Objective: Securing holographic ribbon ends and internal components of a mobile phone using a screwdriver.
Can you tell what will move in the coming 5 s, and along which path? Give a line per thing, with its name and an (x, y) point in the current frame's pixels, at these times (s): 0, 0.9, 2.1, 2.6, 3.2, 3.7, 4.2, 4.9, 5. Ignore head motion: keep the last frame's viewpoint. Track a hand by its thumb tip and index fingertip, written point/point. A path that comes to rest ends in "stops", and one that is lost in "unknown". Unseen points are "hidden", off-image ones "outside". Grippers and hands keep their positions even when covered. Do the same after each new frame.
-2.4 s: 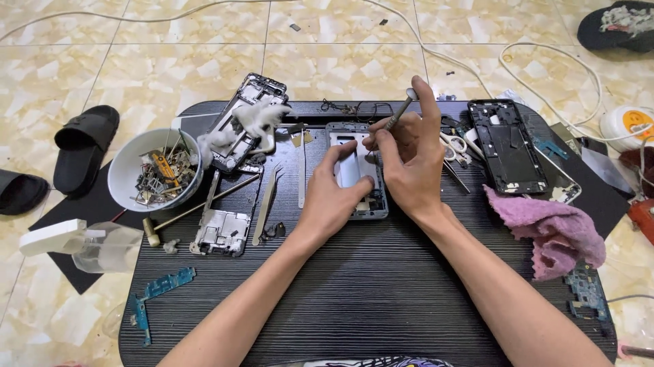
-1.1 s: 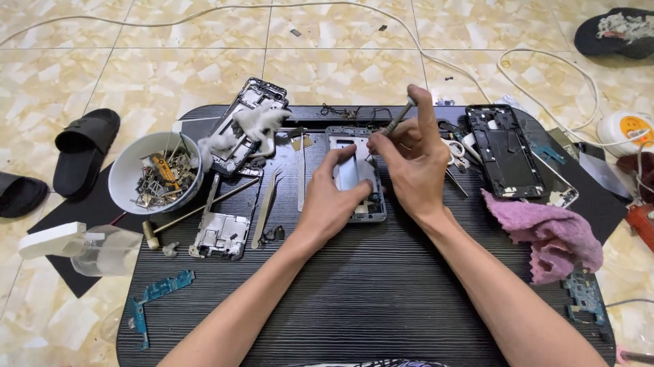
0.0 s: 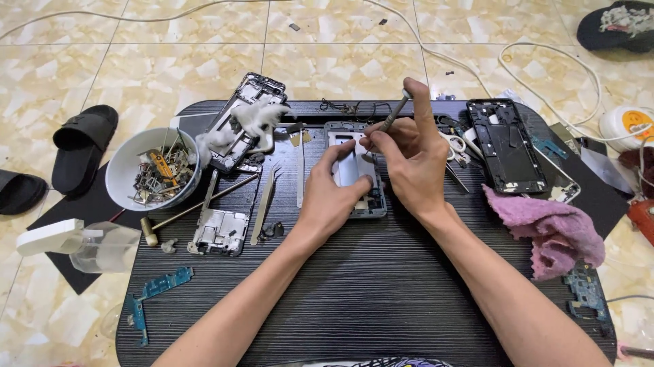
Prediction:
gray phone frame with silver plate: (356, 170) (352, 170) (354, 172) (358, 184) (350, 197) (349, 196) (350, 195) (356, 166) (356, 167)
silver precision screwdriver: (390, 119) (388, 122) (396, 115) (414, 111) (348, 113) (346, 113) (347, 112) (406, 139) (406, 140)
left hand: (368, 181)/(354, 144) (367, 180)/(351, 145) (367, 182)/(351, 147) (360, 196)/(331, 139) (348, 203)/(326, 151) (347, 202)/(324, 150) (349, 202)/(325, 149) (362, 156)/(370, 150) (358, 159)/(363, 154)
right hand: (378, 133)/(411, 77) (375, 136)/(409, 79) (375, 130)/(419, 75) (400, 114)/(450, 77) (348, 109)/(365, 98) (344, 112)/(361, 99) (346, 108)/(364, 99) (416, 131)/(435, 115) (418, 131)/(437, 113)

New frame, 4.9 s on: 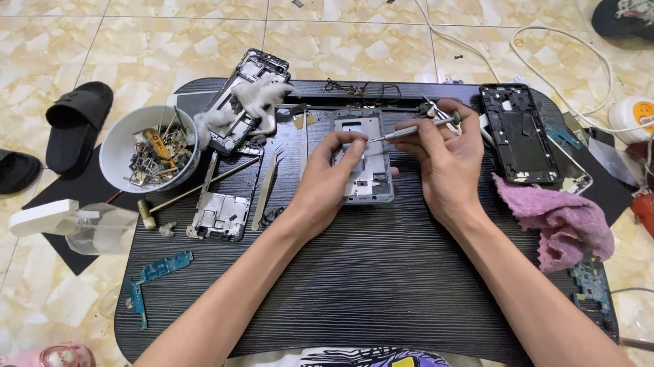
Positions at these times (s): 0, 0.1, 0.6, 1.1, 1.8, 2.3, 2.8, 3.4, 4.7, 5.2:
left hand: (370, 146)/(378, 140) (365, 149)/(370, 143) (371, 152)/(369, 153) (383, 155)/(377, 158) (381, 157)/(376, 157) (374, 154)/(369, 154) (376, 152)/(372, 154) (379, 156)/(375, 159) (373, 151)/(374, 155) (372, 156)/(374, 160)
right hand: (425, 121)/(445, 105) (427, 121)/(447, 103) (425, 125)/(450, 104) (406, 136)/(446, 107) (406, 132)/(455, 90) (411, 131)/(464, 84) (417, 133)/(458, 90) (420, 133)/(461, 93) (425, 130)/(465, 93) (422, 133)/(465, 88)

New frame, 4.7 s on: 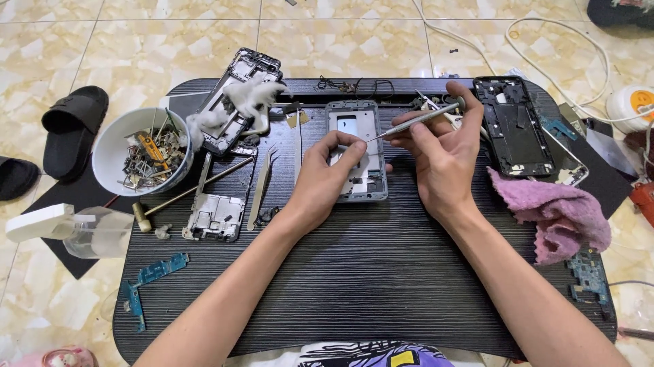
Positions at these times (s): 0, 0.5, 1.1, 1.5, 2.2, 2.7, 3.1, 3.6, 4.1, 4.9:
left hand: (366, 145)/(368, 150) (365, 150)/(368, 155) (361, 148)/(367, 154) (362, 148)/(368, 154) (358, 147)/(364, 153) (353, 144)/(364, 154) (350, 144)/(365, 156) (351, 141)/(368, 150) (371, 159)/(326, 97) (360, 149)/(362, 145)
right hand: (418, 122)/(458, 84) (415, 126)/(457, 79) (415, 125)/(454, 87) (415, 125)/(454, 87) (399, 127)/(460, 78) (393, 130)/(454, 84) (393, 129)/(452, 82) (394, 131)/(452, 84) (401, 126)/(459, 82) (410, 122)/(465, 83)

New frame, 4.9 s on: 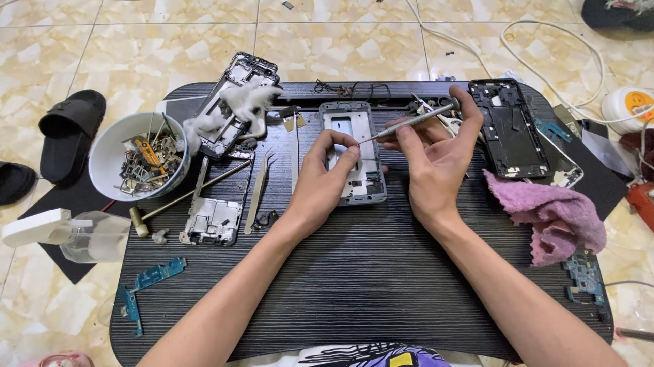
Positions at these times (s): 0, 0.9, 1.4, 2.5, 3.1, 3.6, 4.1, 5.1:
gray phone frame with silver plate: (354, 154) (363, 169) (361, 163) (359, 159) (361, 170) (360, 170) (359, 166) (358, 164)
silver precision screwdriver: (407, 123) (370, 101) (367, 104) (375, 97) (344, 89) (339, 95) (373, 95) (399, 126)
left hand: (355, 153)/(358, 149) (310, 124)/(354, 131) (317, 128)/(355, 123) (339, 136)/(362, 119) (356, 170)/(332, 123) (356, 168)/(330, 121) (350, 149)/(353, 140) (354, 156)/(357, 149)
right hand: (405, 126)/(459, 87) (365, 108)/(402, 68) (360, 111)/(398, 66) (375, 103)/(411, 63) (343, 96)/(364, 56) (342, 103)/(356, 78) (378, 95)/(404, 71) (404, 124)/(433, 96)

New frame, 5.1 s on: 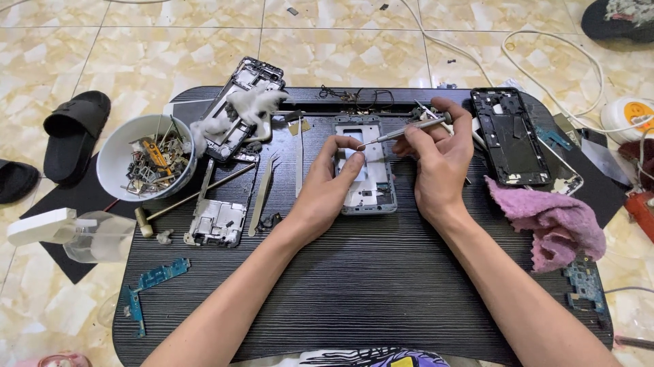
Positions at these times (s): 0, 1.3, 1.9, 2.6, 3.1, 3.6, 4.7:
silver precision screwdriver: (405, 131) (403, 132) (403, 130) (404, 130) (402, 133) (408, 134) (405, 147)
left hand: (361, 158)/(363, 152) (353, 156)/(360, 157) (353, 158)/(360, 158) (353, 156)/(360, 157) (375, 156)/(355, 127) (375, 199)/(324, 113) (388, 202)/(332, 118)
right hand: (410, 128)/(439, 101) (407, 131)/(437, 102) (408, 132)/(445, 89) (394, 137)/(444, 92) (395, 138)/(446, 92) (400, 140)/(456, 91) (399, 151)/(449, 99)

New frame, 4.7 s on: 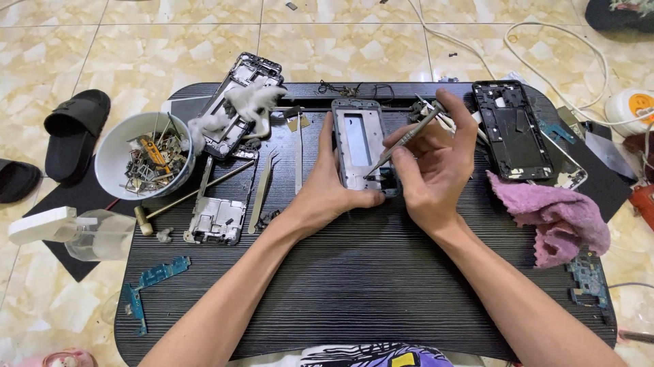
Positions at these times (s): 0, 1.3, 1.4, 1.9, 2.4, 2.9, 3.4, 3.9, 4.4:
silver precision screwdriver: (402, 141) (380, 158) (380, 158) (378, 153) (376, 154) (376, 156) (376, 159) (380, 153) (374, 155)
left hand: (386, 197)/(329, 113) (346, 167)/(326, 111) (346, 164)/(327, 114) (343, 162)/(325, 115) (352, 161)/(332, 108) (345, 160)/(327, 111) (349, 165)/(329, 113) stops
right hand: (396, 146)/(446, 91) (368, 168)/(401, 121) (366, 166)/(401, 120) (366, 165)/(392, 117) (366, 163)/(384, 120) (364, 166)/(384, 125) (358, 166)/(375, 133) (360, 167)/(394, 119) (363, 168)/(379, 129)

